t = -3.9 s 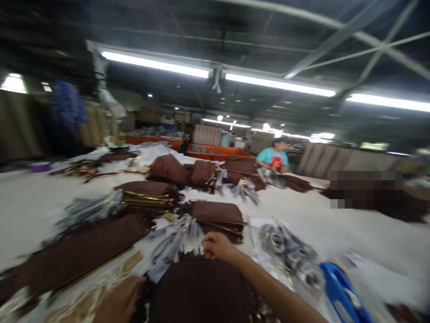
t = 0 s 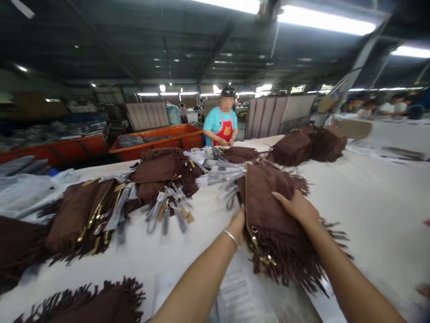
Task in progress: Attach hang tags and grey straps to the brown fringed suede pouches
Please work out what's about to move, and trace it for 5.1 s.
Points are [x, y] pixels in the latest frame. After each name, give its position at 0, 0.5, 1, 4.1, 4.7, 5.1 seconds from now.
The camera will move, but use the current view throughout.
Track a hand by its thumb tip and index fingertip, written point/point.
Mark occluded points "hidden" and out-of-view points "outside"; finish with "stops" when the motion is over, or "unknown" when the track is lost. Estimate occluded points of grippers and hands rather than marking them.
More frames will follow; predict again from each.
left hand: [250, 202]/[261, 216] [188, 253]/[194, 250] unknown

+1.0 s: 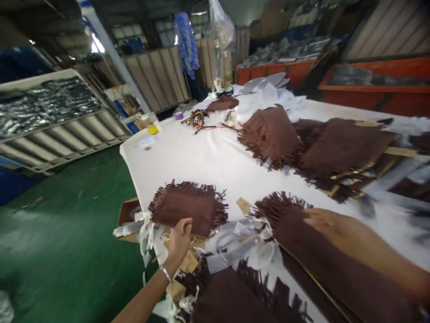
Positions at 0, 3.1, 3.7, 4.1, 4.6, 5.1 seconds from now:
stack of brown fringed pouches: [235, 301] [235, 301] [235, 301] [235, 301] outside [249, 322]
bunch of kraft hang tags with strings: [187, 258] [174, 248] [165, 249] [166, 246] [174, 255] [174, 255]
left hand: [190, 226]/[192, 222] [204, 262]/[207, 245] [197, 265]/[201, 251] [196, 263]/[201, 250] outside outside
right hand: [304, 217]/[297, 211] outside [306, 302]/[315, 293] [241, 294]/[244, 273] outside outside

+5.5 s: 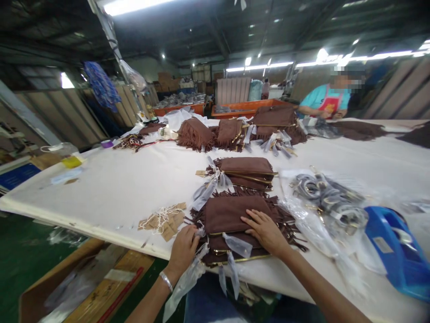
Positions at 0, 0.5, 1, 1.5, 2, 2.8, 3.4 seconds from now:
stack of brown fringed pouches: [239, 224] [241, 226] [244, 226] [249, 224] stops
left hand: [198, 235]/[201, 232] [200, 228]/[203, 231] [205, 241]/[210, 241] [164, 230]/[157, 211] [163, 227]/[163, 215] [165, 227]/[166, 218] [172, 209]/[174, 210]
right hand: [248, 230]/[242, 218] [257, 226]/[250, 220] [265, 226]/[260, 218] [181, 216]/[177, 198] [174, 218]/[175, 207] [175, 222]/[175, 203] [168, 233]/[169, 207]

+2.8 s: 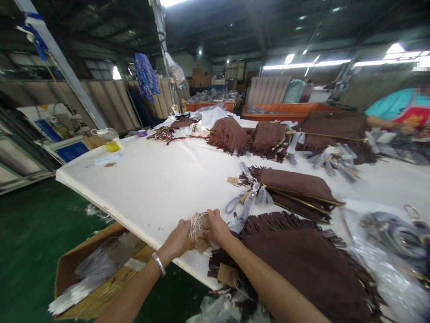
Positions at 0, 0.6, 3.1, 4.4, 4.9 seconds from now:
bunch of kraft hang tags with strings: [199, 230] [199, 232] outside hidden hidden
left hand: [194, 241]/[195, 229] [206, 224]/[207, 225] outside outside/[266, 268] [260, 291]/[266, 254]
right hand: [204, 236]/[206, 213] [199, 252]/[201, 218] outside unknown

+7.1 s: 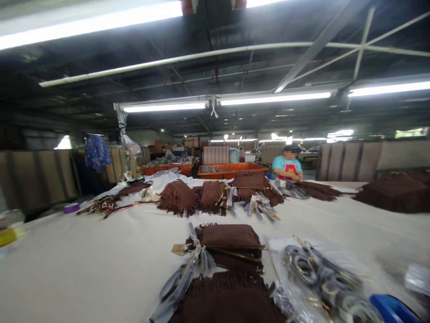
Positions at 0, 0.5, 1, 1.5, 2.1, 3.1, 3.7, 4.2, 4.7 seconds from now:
stack of brown fringed pouches: [225, 303] outside outside outside outside outside outside outside outside

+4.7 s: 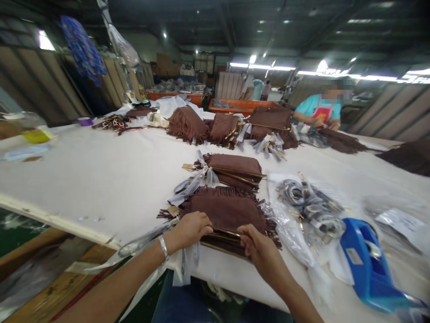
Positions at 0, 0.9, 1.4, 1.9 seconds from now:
left hand: [211, 229]/[211, 229] [200, 221]/[209, 210] [198, 218]/[205, 215] [199, 223]/[206, 219]
right hand: [245, 236]/[239, 237] [220, 222]/[217, 225] [214, 223]/[210, 226] [214, 225]/[210, 228]

